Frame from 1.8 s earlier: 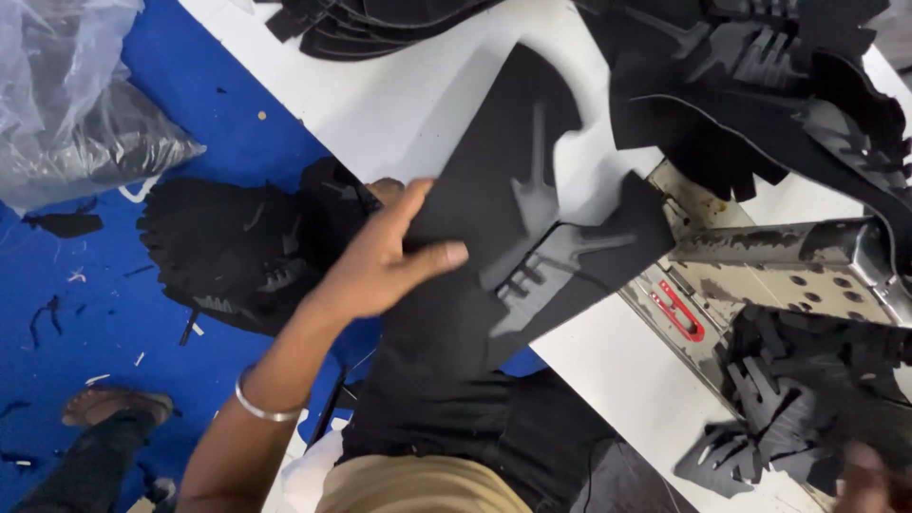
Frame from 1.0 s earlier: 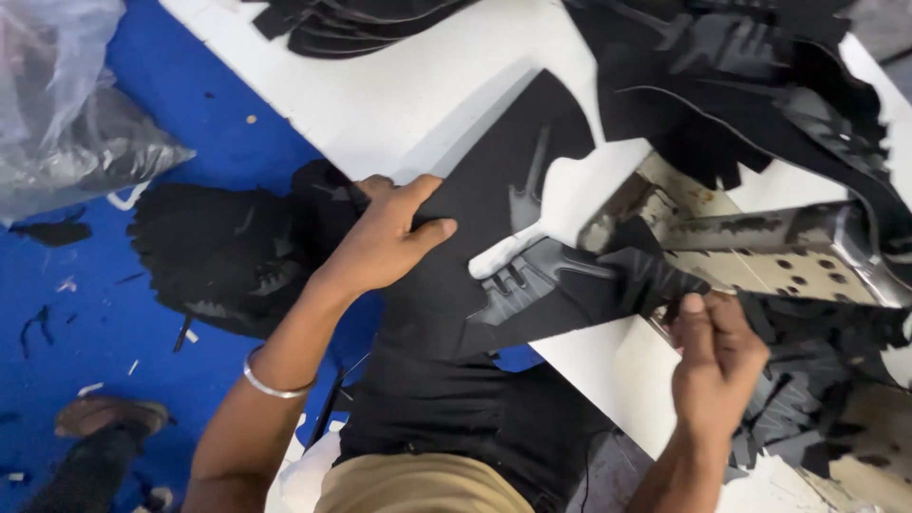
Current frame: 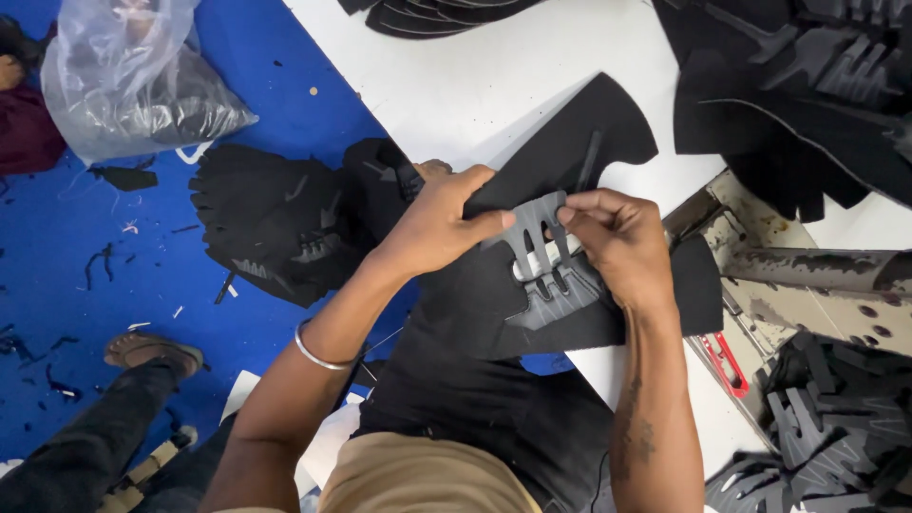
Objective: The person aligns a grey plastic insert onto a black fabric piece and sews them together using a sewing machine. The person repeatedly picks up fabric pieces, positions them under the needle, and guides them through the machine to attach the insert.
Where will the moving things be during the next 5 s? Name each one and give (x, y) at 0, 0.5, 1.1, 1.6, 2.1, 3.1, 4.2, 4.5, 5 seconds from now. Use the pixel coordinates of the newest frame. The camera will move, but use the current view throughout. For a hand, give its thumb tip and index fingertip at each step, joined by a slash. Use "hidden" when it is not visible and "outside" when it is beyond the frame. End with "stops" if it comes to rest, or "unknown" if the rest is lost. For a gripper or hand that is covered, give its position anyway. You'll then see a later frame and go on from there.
black fabric shoe upper: (513, 221) (513, 225) (514, 227) (509, 229) (554, 289) outside (662, 398) (648, 379) (667, 372)
grey pronged plastic insert: (533, 231) (530, 235) (531, 241) (527, 243) (568, 335) outside (646, 442) (648, 423) (651, 409)
left hand: (510, 214)/(500, 182) (508, 205)/(491, 195) (505, 241)/(490, 197) (499, 241)/(482, 208) (528, 333)/(492, 282) outside (638, 434)/(665, 372) (642, 412)/(663, 365) (641, 404)/(665, 360)
right hand: (566, 215)/(561, 207) (562, 217)/(558, 211) (559, 226)/(558, 220) (622, 252)/(628, 237) (639, 315)/(711, 243) outside (668, 461)/(705, 427) (669, 441)/(700, 409) (667, 431)/(707, 402)

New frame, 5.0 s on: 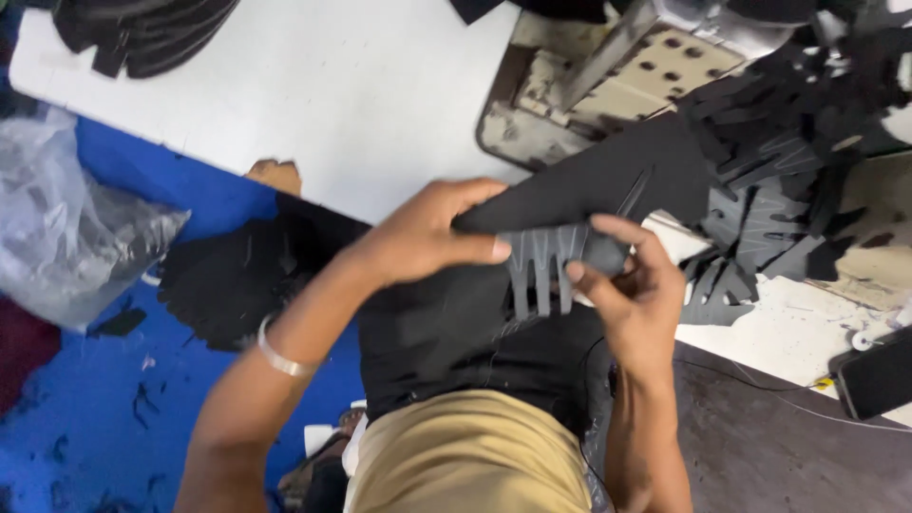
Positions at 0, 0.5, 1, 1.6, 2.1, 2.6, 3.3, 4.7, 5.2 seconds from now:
black fabric shoe upper: (534, 221) (536, 250) (521, 253) (532, 254) (548, 236) (651, 115) (550, 60) outside outside
grey pronged plastic insert: (539, 261) (543, 296) (533, 293) (526, 313) (537, 306) (593, 218) (616, 73) outside outside
left hand: (506, 261)/(525, 211) (513, 291)/(515, 225) (505, 291)/(509, 226) (528, 291)/(513, 213) (537, 281)/(554, 266) (622, 160)/(644, 152) outside/(686, 10) (677, 41)/outside (694, 56)/(717, 15)
right hand: (571, 272)/(594, 227) (588, 304)/(600, 255) (564, 306)/(586, 251) (551, 314)/(576, 255) (566, 318)/(594, 258) (633, 244)/(689, 183) (655, 106)/(740, 37) (666, 103)/(661, 104) (706, 92)/(712, 60)

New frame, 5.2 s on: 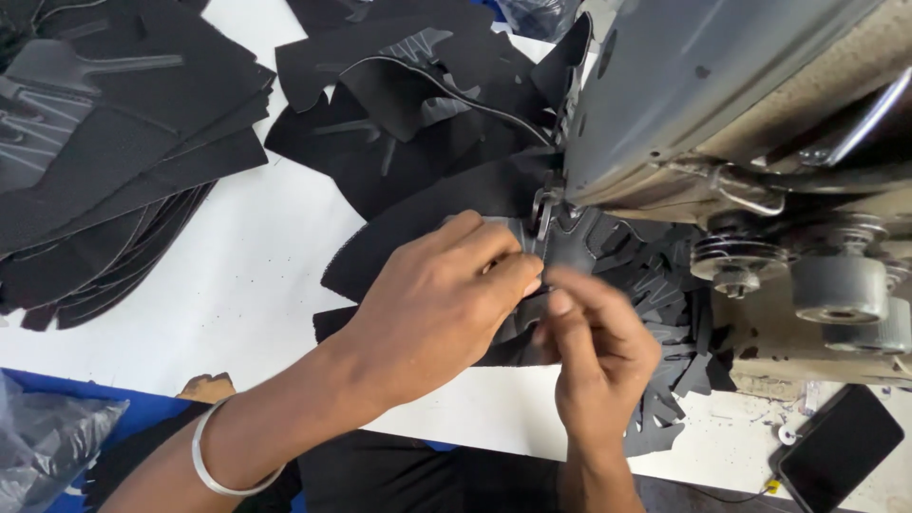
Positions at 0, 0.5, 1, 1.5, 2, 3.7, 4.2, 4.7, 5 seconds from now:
black fabric shoe upper: (456, 211) (452, 217) (435, 221) (456, 293) (453, 279) (490, 218) (490, 253) (499, 249) (478, 239)
grey pronged plastic insert: (510, 235) (489, 241) (485, 240) (494, 267) (495, 256) (540, 282) (541, 266) (540, 263) (516, 261)
left hand: (525, 294)/(533, 264) (544, 295)/(525, 271) (497, 319)/(520, 268) (524, 252)/(514, 162) (521, 242)/(510, 214) (526, 248)/(521, 231) (519, 238)/(512, 222) (516, 234)/(513, 219) (451, 288)/(446, 238)
right hand: (554, 297)/(552, 272) (561, 282)/(568, 245) (547, 280)/(564, 240) (536, 276)/(566, 240) (540, 260)/(575, 225) (754, 340)/(841, 309) unknown

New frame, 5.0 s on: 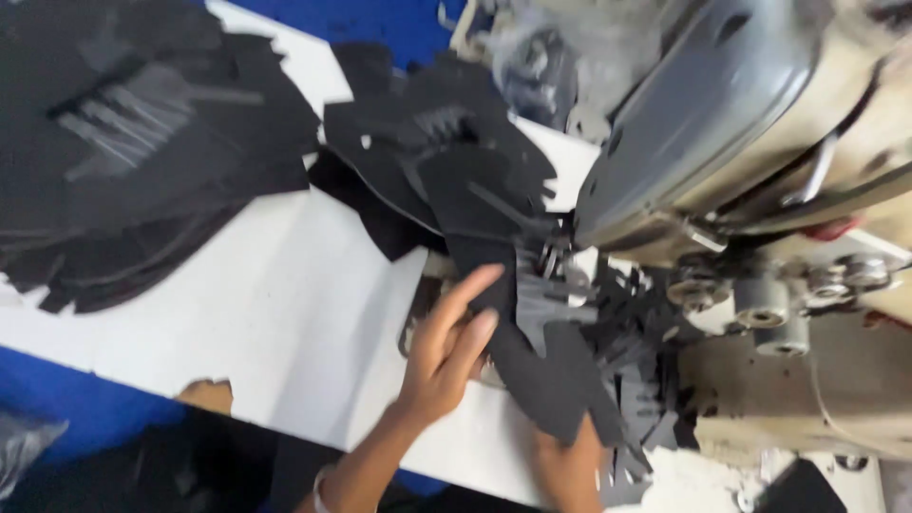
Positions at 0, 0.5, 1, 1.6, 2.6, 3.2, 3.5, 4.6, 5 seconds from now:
black fabric shoe upper: (510, 278) (509, 293) (509, 293) (509, 293) (537, 317) (514, 292) (520, 287) stops
red thread snips: hidden (502, 415) (399, 295) (495, 311) stops
black shoe upper with grey inserts: (399, 178) (416, 153) (358, 178) (431, 182) stops
left hand: (488, 314)/(488, 271) (453, 251)/(438, 224) (419, 265)/(409, 248) (414, 264)/(391, 220) (543, 283)/(531, 266) (541, 257)/(561, 228) (547, 294)/(522, 243) (550, 293)/(535, 248) (555, 294)/(540, 248)
right hand: (572, 411)/(581, 395) (510, 407)/(507, 389) (454, 277)/(424, 303) (537, 413)/(549, 392) (579, 298)/(581, 274) (534, 325)/(564, 285) (598, 327)/(611, 289) (589, 287)/(590, 309) (586, 283)/(589, 290)

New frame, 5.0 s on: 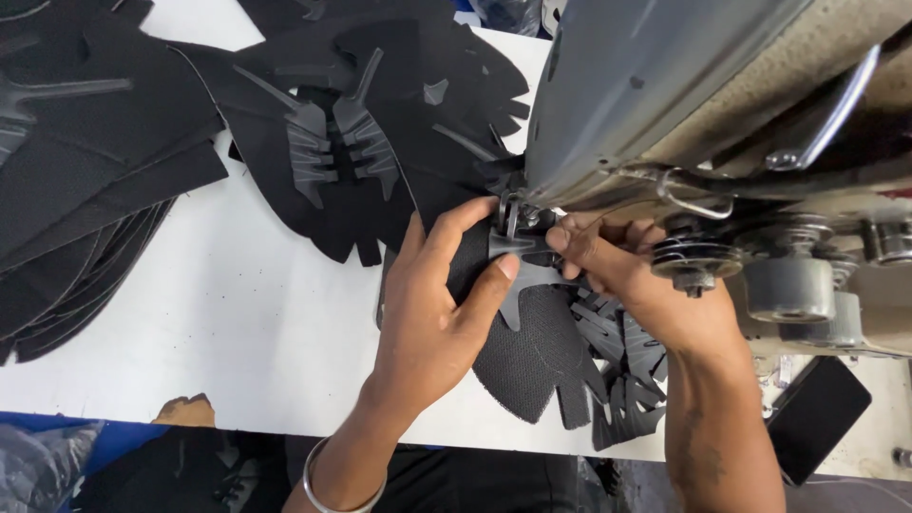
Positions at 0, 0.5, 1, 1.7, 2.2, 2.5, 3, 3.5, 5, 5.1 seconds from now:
black fabric shoe upper: (484, 256) (483, 260) (483, 260) (484, 260) (485, 267) (485, 254) (436, 243) (442, 229) (497, 255) (494, 255)
grey pronged plastic insert: (523, 266) (527, 272) (529, 270) (531, 272) (526, 276) (515, 275) (474, 241) (482, 229) (518, 258) (532, 255)
left hand: (515, 260)/(491, 204) (527, 250)/(488, 209) (525, 250)/(488, 208) (529, 257)/(487, 212) (514, 262)/(484, 213) (509, 259)/(490, 196) (479, 213)/(520, 189) (500, 203)/(529, 187) (483, 243)/(484, 223) (516, 266)/(510, 248)
right hand: (556, 235)/(561, 242) (583, 235)/(576, 251) (555, 244)/(569, 249) (563, 245)/(579, 235) (544, 247)/(543, 198) (534, 261)/(528, 194) (491, 259)/(556, 209) (504, 240)/(570, 190) (779, 450)/(802, 399) (707, 398)/(710, 349)

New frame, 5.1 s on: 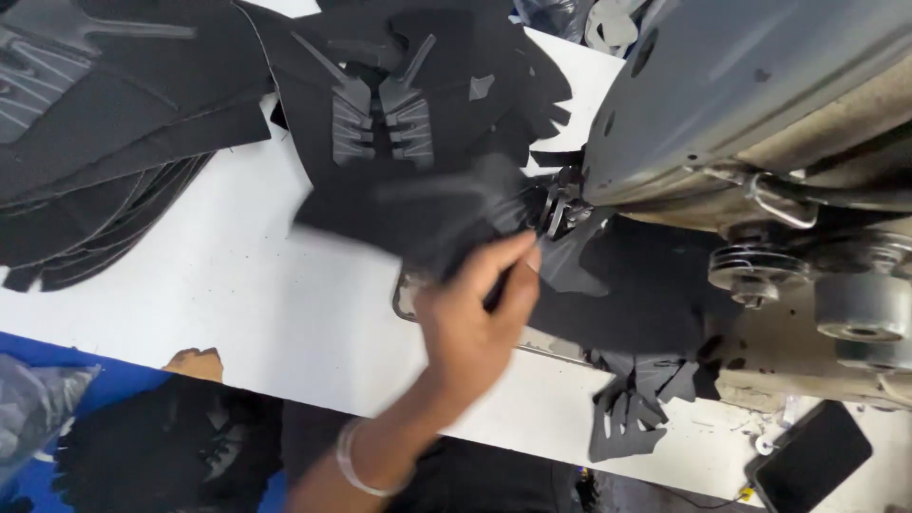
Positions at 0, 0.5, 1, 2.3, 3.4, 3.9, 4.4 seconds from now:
black fabric shoe upper: (527, 249) (506, 237) (508, 242) (514, 254) (511, 249) stops
grey pronged plastic insert: (566, 254) (561, 245) (535, 246) (549, 249) (537, 240) stops
left hand: (549, 262)/(546, 243) (539, 253)/(528, 237) (528, 224)/(533, 190) (537, 251)/(519, 202) (555, 253)/(524, 191) stops
right hand: (723, 416)/(736, 367) (580, 267)/(584, 228) (537, 294)/(569, 249) (588, 247)/(603, 279) (592, 253)/(596, 269) (582, 257)/(596, 264) (622, 264)/(615, 270)

